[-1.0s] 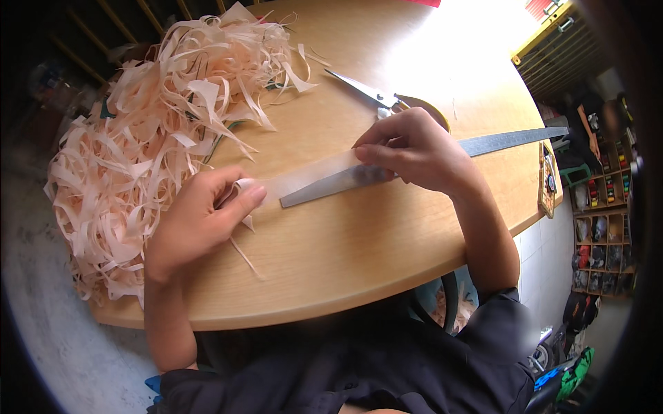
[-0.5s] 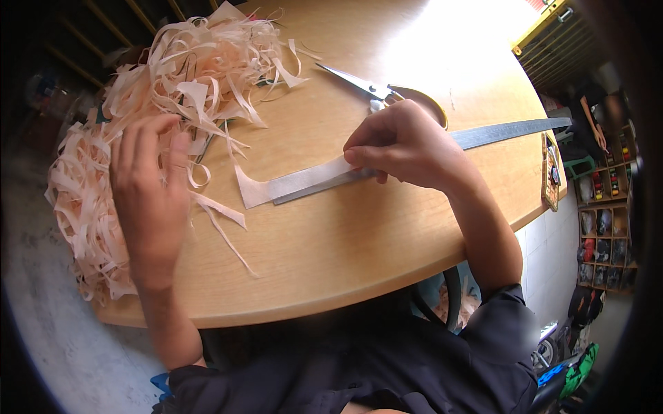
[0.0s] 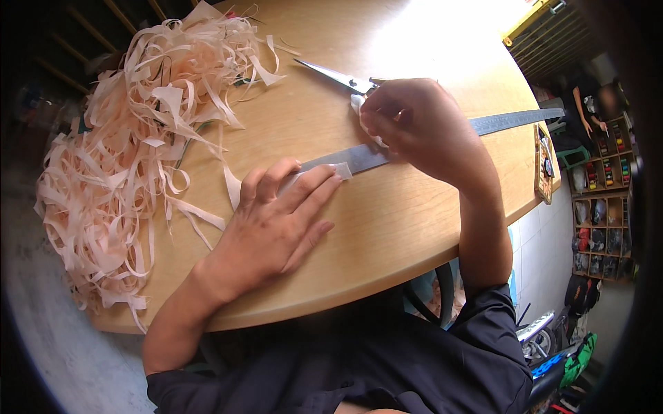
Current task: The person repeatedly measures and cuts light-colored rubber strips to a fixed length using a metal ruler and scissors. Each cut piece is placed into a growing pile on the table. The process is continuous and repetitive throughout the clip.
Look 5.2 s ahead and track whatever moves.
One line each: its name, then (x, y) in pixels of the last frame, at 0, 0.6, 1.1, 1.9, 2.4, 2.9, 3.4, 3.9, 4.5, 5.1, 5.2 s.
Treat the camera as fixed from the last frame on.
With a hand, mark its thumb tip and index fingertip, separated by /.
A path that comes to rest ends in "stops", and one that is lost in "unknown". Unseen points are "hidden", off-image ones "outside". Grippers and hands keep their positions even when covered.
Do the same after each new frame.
yellow-handled scissors: (362, 87) (362, 87) (362, 87) (362, 87) (362, 87) (362, 87) (362, 87) (362, 87) (369, 85) (326, 291) (319, 302)
pale pink rubber strip: (291, 183) (296, 180) (315, 178) (297, 181) (297, 182) (301, 184) stops
left hand: (324, 226)/(332, 179) (332, 221)/(340, 175) (302, 205)/(312, 171) (244, 196)/(234, 197) (250, 197)/(242, 181) (248, 199)/(245, 201) (248, 196)/(244, 198) stops
right hand: (368, 115)/(371, 113) (371, 139)/(377, 133) (362, 155)/(373, 143) (361, 154)/(373, 146) (362, 156)/(375, 148) (371, 126)/(385, 125) (359, 154)/(370, 141) (365, 145)/(378, 135) (386, 107)/(403, 102) (342, 318)/(321, 319) (333, 323)/(314, 332)

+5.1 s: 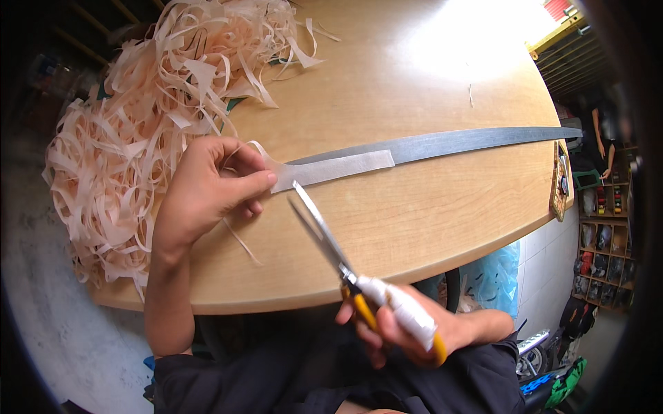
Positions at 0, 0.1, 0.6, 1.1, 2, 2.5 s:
yellow-handled scissors: (352, 282) (341, 293) (307, 269) (310, 260) (308, 253) (449, 161)
pale pink rubber strip: (331, 169) (332, 169) (326, 163) (334, 172) (307, 126) (307, 126)
left hand: (276, 178)/(269, 177) (275, 176)/(268, 175) (268, 174)/(264, 169) (276, 183)/(271, 174) (266, 177)/(262, 169) (257, 142)/(230, 84)
right hand: (364, 310)/(337, 310) (352, 315)/(327, 323) (303, 291)/(316, 323) (307, 282)/(313, 318) (302, 286)/(301, 301) (442, 186)/(465, 173)

